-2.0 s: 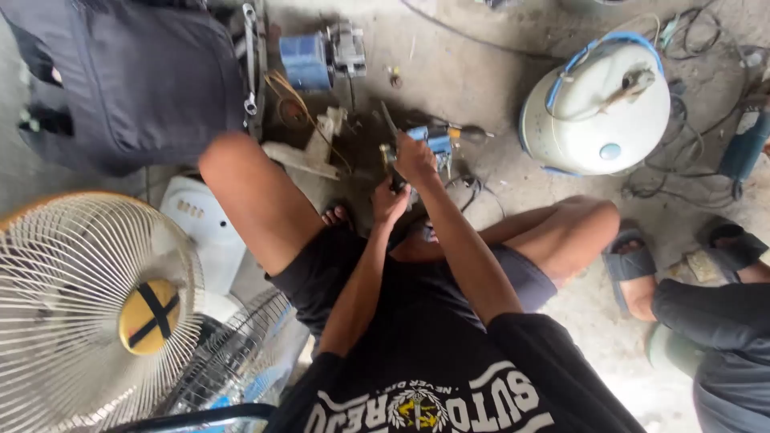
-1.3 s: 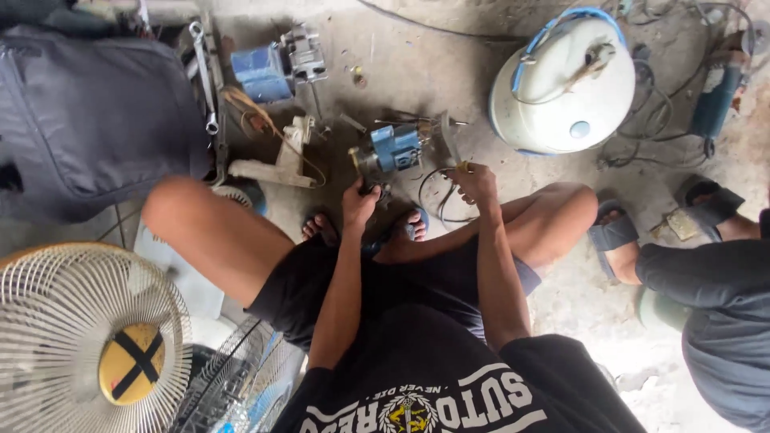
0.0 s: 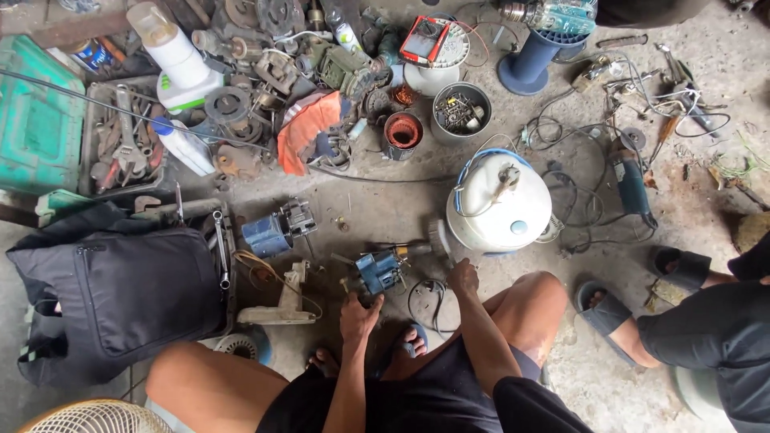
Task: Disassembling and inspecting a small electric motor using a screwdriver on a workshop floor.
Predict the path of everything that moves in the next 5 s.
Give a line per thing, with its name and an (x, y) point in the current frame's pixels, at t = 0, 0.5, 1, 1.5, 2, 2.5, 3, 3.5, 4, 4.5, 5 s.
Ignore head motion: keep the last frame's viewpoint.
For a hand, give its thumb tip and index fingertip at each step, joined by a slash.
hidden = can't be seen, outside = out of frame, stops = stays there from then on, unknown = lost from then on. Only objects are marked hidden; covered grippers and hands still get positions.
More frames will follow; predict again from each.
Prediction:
screwdriver with yellow and black handle: (403, 250) (403, 250) (404, 270) (426, 270) (418, 310) (419, 312) (418, 313) (416, 313) (411, 312) (446, 281) (428, 277)
left hand: (380, 297)/(355, 296) (385, 304)/(360, 295) (376, 310)/(353, 305) (374, 309)/(354, 302) (384, 296)/(383, 288) (390, 300)/(396, 292) (387, 301)/(395, 288) (389, 302)/(396, 288) (387, 302)/(396, 287) (393, 302)/(397, 288) (395, 301)/(401, 296)
right hand: (454, 274)/(462, 269) (427, 266)/(427, 255) (416, 269)/(416, 266) (434, 270)/(446, 272) (422, 321)/(424, 309) (422, 323)/(425, 310) (421, 323)/(423, 310) (416, 328)/(417, 310) (416, 315)/(409, 318) (446, 288)/(447, 286) (431, 280)/(429, 271)

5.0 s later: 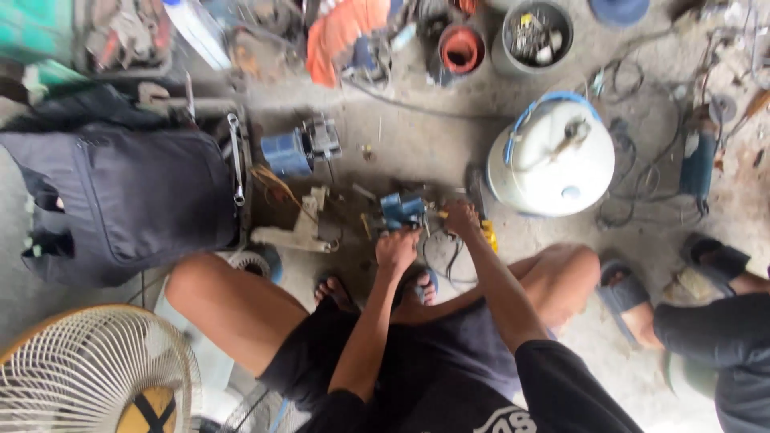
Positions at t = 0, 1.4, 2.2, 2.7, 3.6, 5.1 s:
long screwdriver with dark handle: (421, 192) (471, 230) (460, 261) (458, 263) (450, 261) (463, 252)
left hand: (413, 242)/(418, 237) (422, 239)/(421, 229) (422, 224)/(424, 217) (420, 223)/(423, 215) (420, 225)/(424, 215) (426, 224)/(431, 222)
right hand: (447, 219)/(447, 209) (483, 236)/(478, 232) (465, 273)/(465, 266) (462, 272)/(462, 264) (454, 268)/(447, 258) (466, 261)/(475, 261)

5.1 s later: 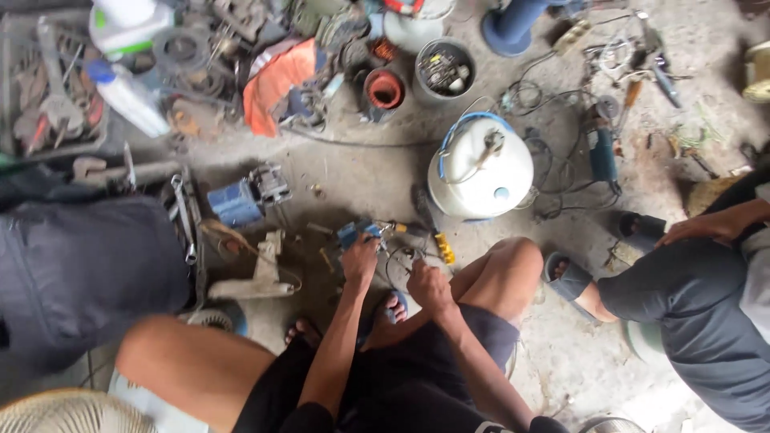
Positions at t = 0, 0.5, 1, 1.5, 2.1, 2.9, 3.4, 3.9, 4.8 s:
long screwdriver with dark handle: (409, 266) (403, 263) (404, 265) (403, 267) (403, 265) (400, 262) (400, 261) (427, 249) (401, 269)
right hand: (411, 271)/(420, 270) (404, 278)/(399, 266) (403, 278)/(408, 271) (403, 278)/(409, 272) (398, 269)/(408, 266) (402, 274)/(401, 261) (397, 268)/(406, 277) (426, 254)/(430, 253) (404, 274)/(406, 278)

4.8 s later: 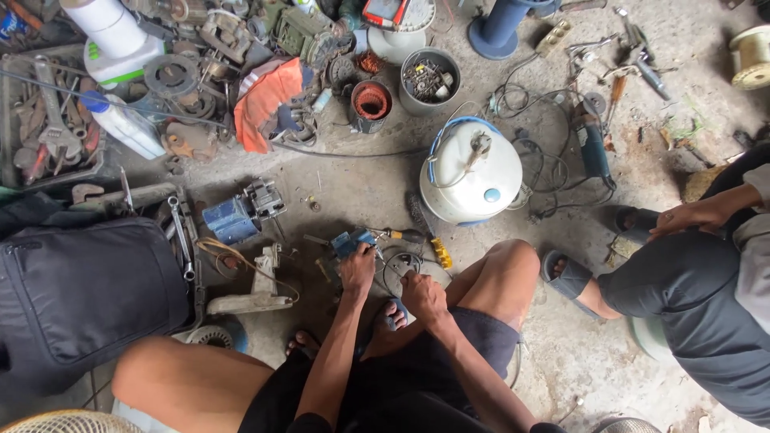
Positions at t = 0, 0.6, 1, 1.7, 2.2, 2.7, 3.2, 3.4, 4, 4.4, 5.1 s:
long screwdriver with dark handle: (402, 275) (402, 271) (403, 271) (434, 235) (424, 262) (414, 257) hidden hidden hidden hidden hidden
right hand: (405, 281)/(408, 284) (401, 285)/(402, 266) (402, 282)/(407, 276) (440, 223)/(436, 228) (428, 280)/(428, 276) (410, 262)/(414, 259) (372, 196)/(363, 182) (372, 193)/(370, 185) (368, 189)/(368, 173) (368, 176)/(370, 181) (378, 206)/(371, 206)

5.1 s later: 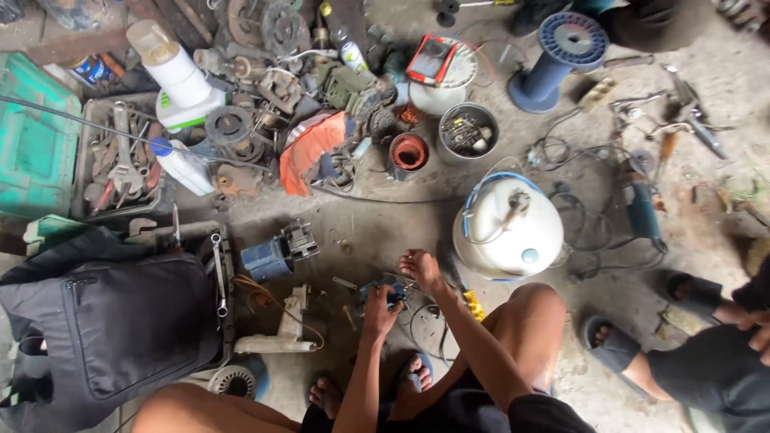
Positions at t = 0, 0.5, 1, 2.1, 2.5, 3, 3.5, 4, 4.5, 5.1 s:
small blue electric pump motor: (381, 295) (382, 297) (382, 298) (378, 301) (375, 299) (377, 296) (376, 298) (381, 299) (374, 330) (379, 335)
left hand: (402, 304)/(393, 292) (399, 304)/(397, 306) (400, 309)/(397, 306) (393, 308)/(394, 306) (384, 301)/(391, 300) (396, 310)/(394, 304) (389, 308)/(386, 306) (384, 338)/(360, 305) (399, 343)/(368, 337) (416, 336)/(374, 348)
right hand: (412, 254)/(406, 253) (401, 313)/(406, 306) (402, 304)/(409, 298) (401, 310)/(402, 306) (401, 306)/(400, 302) (401, 306)/(401, 302) (415, 306)/(408, 300) (415, 296)/(412, 292) (391, 302)/(386, 295) (396, 300)/(392, 291)

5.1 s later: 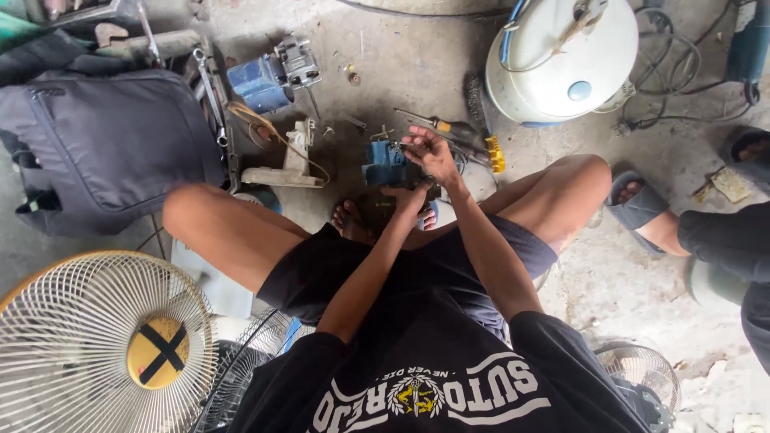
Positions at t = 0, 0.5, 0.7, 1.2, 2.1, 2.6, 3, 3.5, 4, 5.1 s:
wire brush with yellow handle: (487, 129) (487, 129) (487, 129) (487, 129) (488, 125) (467, 120) stops
long screwdriver with dark handle: (468, 153) (468, 153) (468, 153) (468, 153) (468, 153) (468, 153) (460, 145) (451, 154) (445, 150) (444, 149)
left hand: (432, 178)/(385, 184) (405, 154)/(403, 136) (393, 148)/(393, 139) (388, 147)/(393, 138) (397, 142)/(396, 132) (389, 146)/(394, 135) (392, 152)/(395, 133) (392, 153)/(391, 139) (397, 155)/(395, 144) (395, 153)/(400, 149)
right hand: (416, 135)/(412, 124) (423, 132)/(423, 128) (408, 123)/(415, 120) (400, 90)/(408, 81) (493, 168)/(507, 159) (469, 154)/(470, 139) (477, 159)/(481, 139) (461, 153)/(462, 148) (455, 148)/(462, 146) (451, 142)/(459, 141)

